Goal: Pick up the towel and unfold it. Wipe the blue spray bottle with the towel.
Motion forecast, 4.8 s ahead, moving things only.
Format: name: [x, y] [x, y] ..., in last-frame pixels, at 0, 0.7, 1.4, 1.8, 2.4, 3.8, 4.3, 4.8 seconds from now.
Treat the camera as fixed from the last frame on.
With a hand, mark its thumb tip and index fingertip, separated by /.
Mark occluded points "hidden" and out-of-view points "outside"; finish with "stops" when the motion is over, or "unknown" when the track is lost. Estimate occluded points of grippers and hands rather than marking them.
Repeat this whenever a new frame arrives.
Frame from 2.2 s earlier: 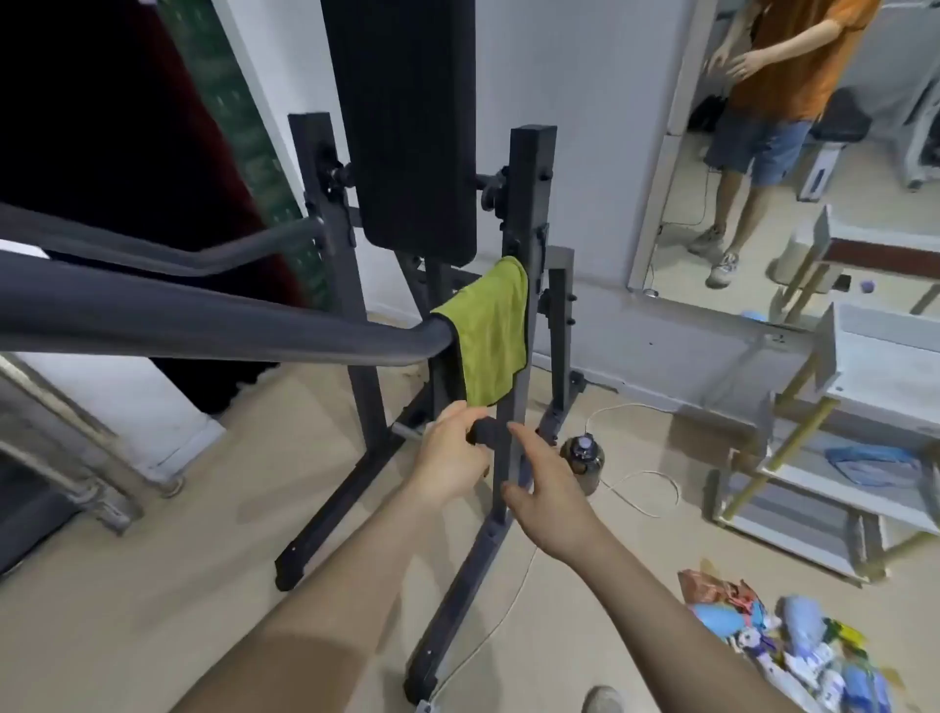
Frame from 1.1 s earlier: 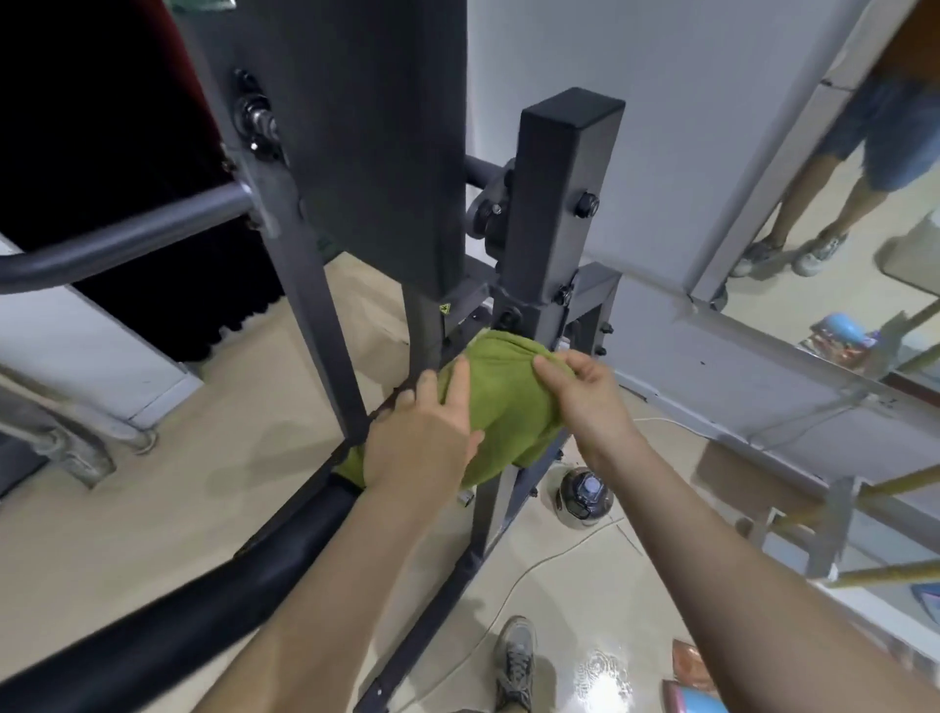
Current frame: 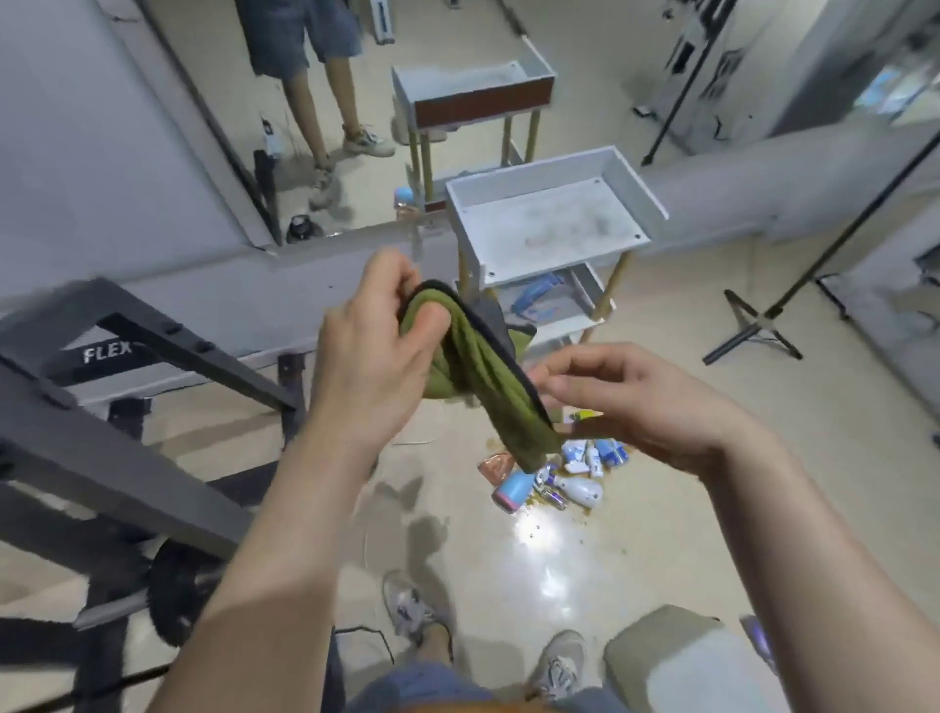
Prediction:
green and gray towel: [482, 368] outside outside [797, 302] [567, 465] [626, 572] [578, 510] [562, 494]
left hand: [427, 299]/[416, 302] outside [789, 187]/[797, 167] [675, 246]/[681, 226] [531, 460]/[532, 472] [569, 544]/[578, 540] [528, 503]/[504, 484] [536, 518]/[521, 511]
right hand: [538, 390]/[527, 400] [931, 391]/outside outside [826, 289]/[822, 310] [576, 444]/[558, 437] [598, 528]/[619, 534] [565, 490]/[566, 494] [544, 505]/[530, 494]

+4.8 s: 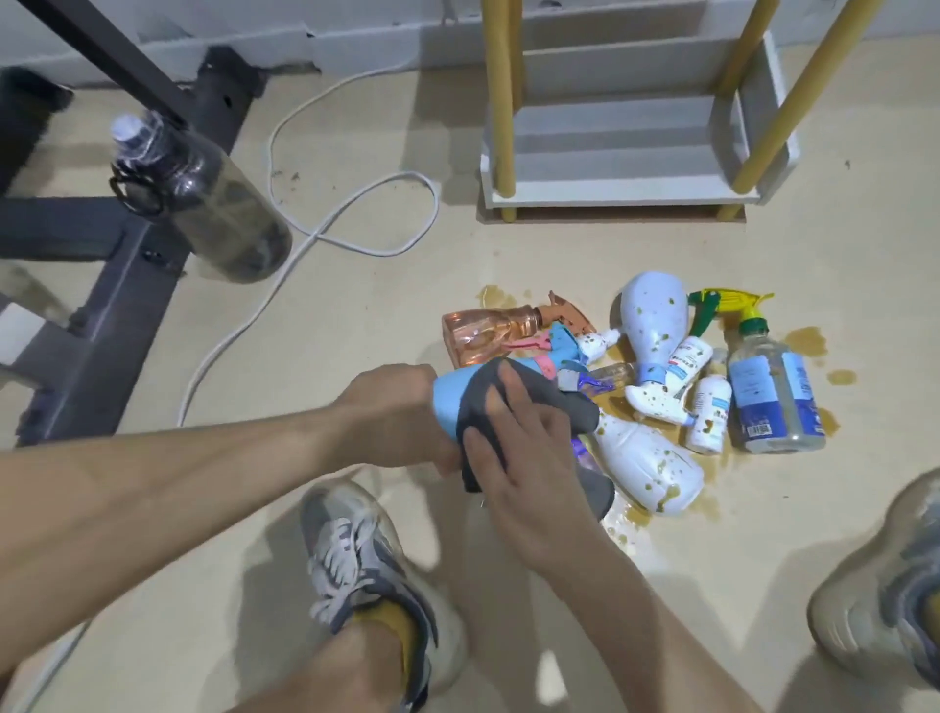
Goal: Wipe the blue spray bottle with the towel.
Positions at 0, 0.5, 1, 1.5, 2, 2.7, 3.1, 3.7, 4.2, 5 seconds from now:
green and gray towel: [536, 412] [497, 451] [469, 452] [512, 453] [477, 446] [516, 450] [483, 460] [487, 446] [468, 422] [459, 424]
blue spray bottle with pink trigger: [458, 400] [407, 435] [417, 437] [414, 453] [405, 436] [411, 448] [435, 431] [362, 425] [355, 431] [350, 434]
left hand: [457, 460]/[434, 425] [403, 482]/[378, 442] [410, 488]/[378, 425] [406, 510]/[376, 447] [399, 482]/[385, 451] [419, 487]/[389, 456] [446, 485]/[436, 450] [355, 391]/[365, 386] [289, 407]/[315, 425] [318, 401]/[325, 423]
right hand: [473, 427]/[468, 391] [435, 459]/[443, 429] [478, 430]/[474, 384] [439, 457]/[421, 428] [385, 482]/[375, 450] [471, 448]/[446, 395] [464, 380]/[457, 365] [389, 455]/[375, 403] [428, 410]/[420, 387] [407, 432]/[395, 409]

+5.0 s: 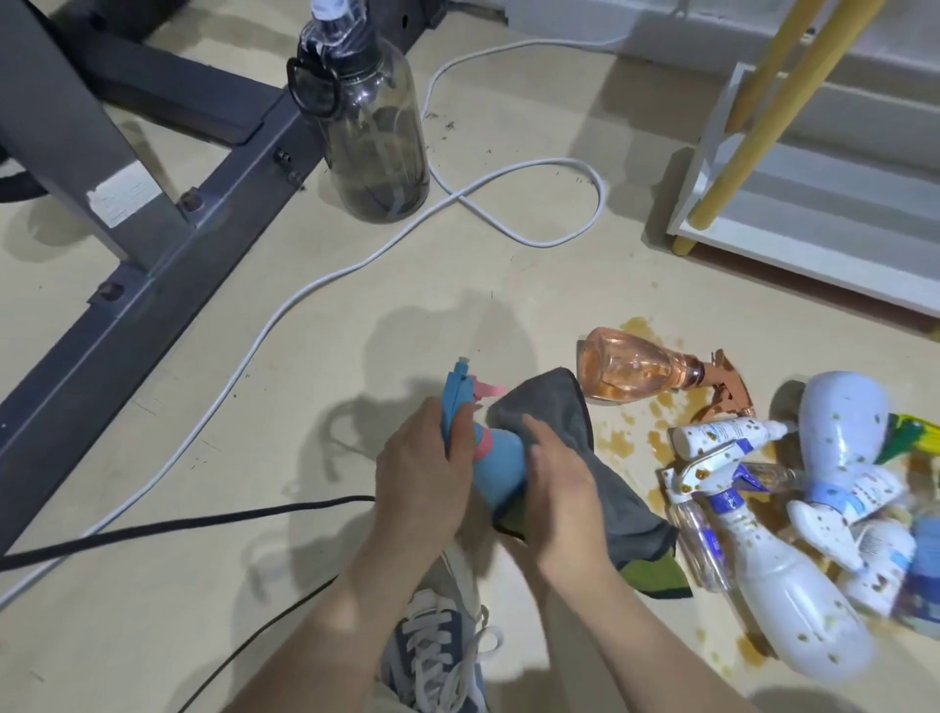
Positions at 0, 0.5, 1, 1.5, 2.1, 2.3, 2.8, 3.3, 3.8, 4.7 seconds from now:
green and gray towel: [595, 478] [568, 519] [604, 517] [534, 492] [518, 418] [526, 402] [577, 455] [600, 466] [613, 453] [641, 443]
blue spray bottle with pink trigger: [492, 456] [458, 438] [476, 467] [454, 492] [485, 523] [495, 533] [520, 557] [542, 469] [572, 468] [589, 454]
left hand: [461, 401]/[459, 428] [385, 388]/[400, 394] [452, 432]/[474, 421] [459, 398]/[469, 435] [486, 417]/[492, 413] [509, 447]/[529, 446] [588, 492]/[574, 413] [549, 511]/[523, 450] [587, 510]/[548, 459] [594, 502]/[563, 428]
right hand: [527, 464]/[519, 430] [615, 509]/[595, 525] [518, 426]/[497, 438] [551, 441]/[525, 433] [492, 416]/[481, 369] [508, 397]/[527, 335] [598, 426]/[587, 471] [587, 424]/[609, 406] [616, 401]/[617, 391] [593, 385]/[581, 419]

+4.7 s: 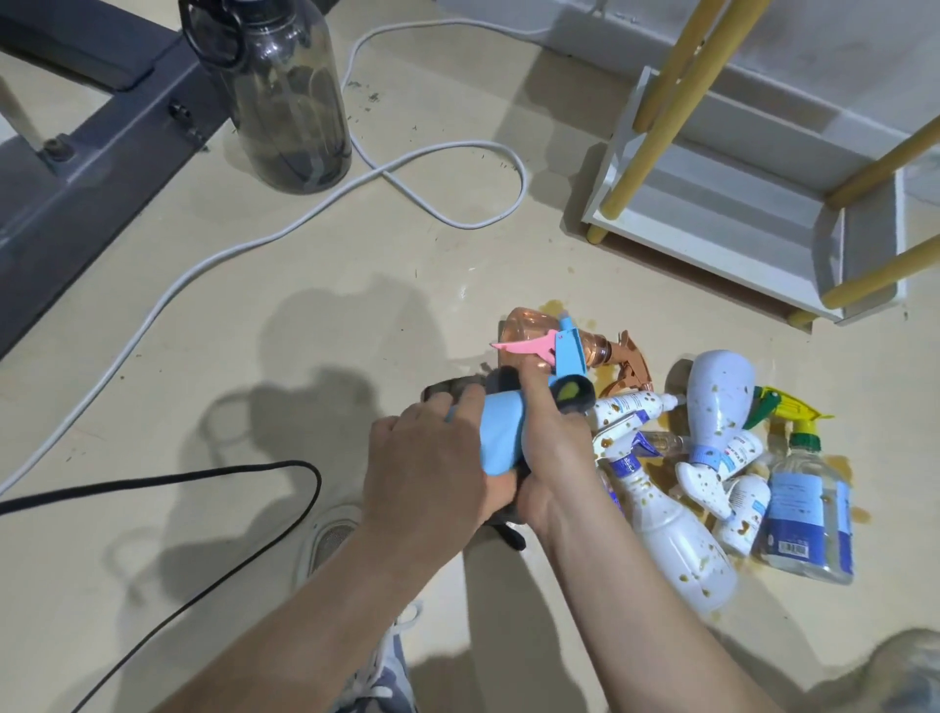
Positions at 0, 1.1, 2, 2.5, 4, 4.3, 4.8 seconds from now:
green and gray towel: [551, 412] [546, 429] [506, 476] [486, 446] [472, 445] [455, 449] [450, 423]
blue spray bottle with pink trigger: [504, 423] [497, 418] [439, 383] [383, 380] [399, 367] [370, 363] [349, 396]
left hand: [507, 468]/[480, 400] [531, 459]/[503, 407] [477, 444]/[480, 428] [378, 459]/[381, 437] [349, 343]/[330, 308] [324, 340]/[304, 340] [303, 396]/[318, 371]
right hand: [508, 358]/[497, 391] [541, 386]/[525, 400] [511, 414]/[514, 424] [499, 382]/[493, 394] [371, 445]/[355, 384] [434, 339]/[434, 342] [397, 345]/[395, 379]

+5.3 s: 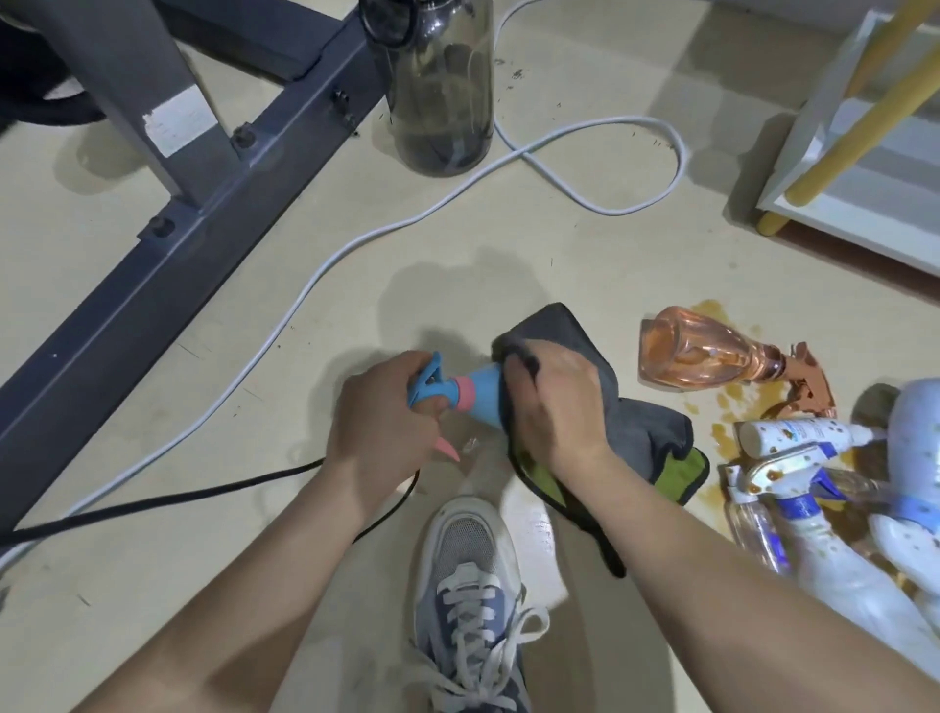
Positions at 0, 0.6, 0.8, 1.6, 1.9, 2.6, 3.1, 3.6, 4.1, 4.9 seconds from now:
green and gray towel: [609, 426] [602, 442] [584, 409] [610, 446] [614, 467] [622, 459] [623, 436] [638, 469] [615, 453] [650, 466]
blue spray bottle with pink trigger: [479, 394] [526, 415] [457, 428] [561, 447] [571, 449] [574, 446] [508, 424] [577, 547] [542, 482] [550, 451]
left hand: [433, 401]/[443, 382] [465, 412]/[460, 403] [467, 426]/[469, 427] [530, 413]/[510, 367] [546, 414]/[518, 364] [553, 451]/[560, 409] [514, 403]/[479, 418] [578, 435]/[530, 459] [474, 398]/[482, 445] [547, 394]/[522, 427]
right hand: [516, 356]/[509, 364] [589, 358]/[582, 402] [502, 451]/[477, 411] [559, 442]/[548, 410] [584, 431]/[564, 411] [618, 393]/[608, 431] [546, 458]/[538, 425] [526, 524]/[525, 509] [578, 501]/[602, 455] [559, 468]/[540, 451]

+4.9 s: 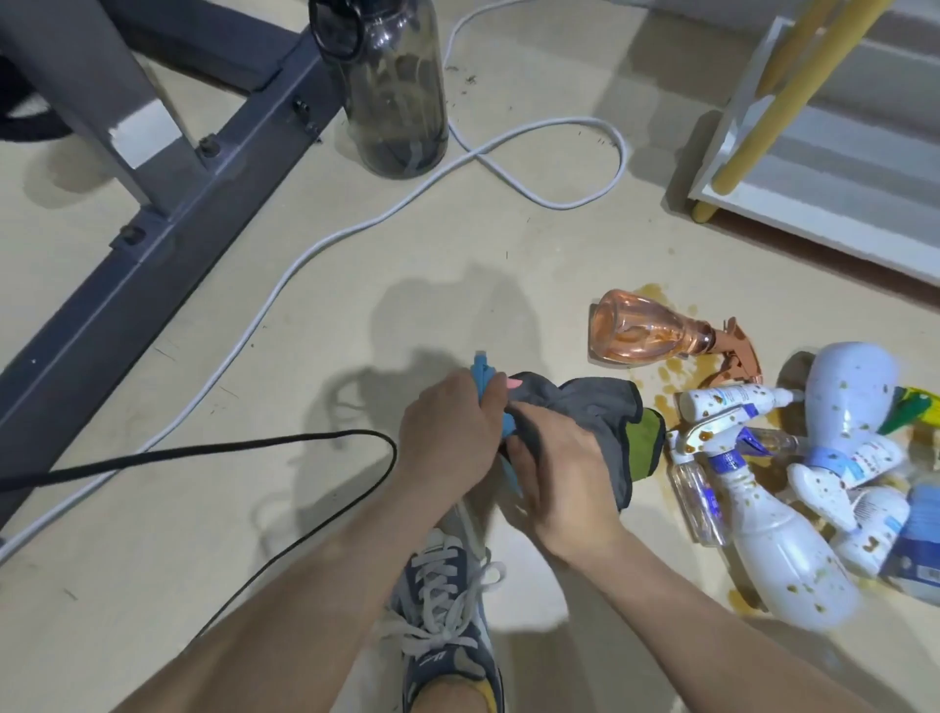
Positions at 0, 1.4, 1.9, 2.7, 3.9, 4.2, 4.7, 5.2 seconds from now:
green and gray towel: [587, 426] outside outside [527, 503] [480, 383] [467, 422] [503, 401] [513, 448]
blue spray bottle with pink trigger: [499, 419] outside outside [495, 436] [401, 364] [392, 310] [395, 322] [388, 327]
left hand: [494, 367]/[474, 399] outside outside [512, 408]/[508, 365] [397, 355]/[416, 347] [404, 366]/[408, 376] [393, 297]/[406, 293] [372, 298]/[349, 247]

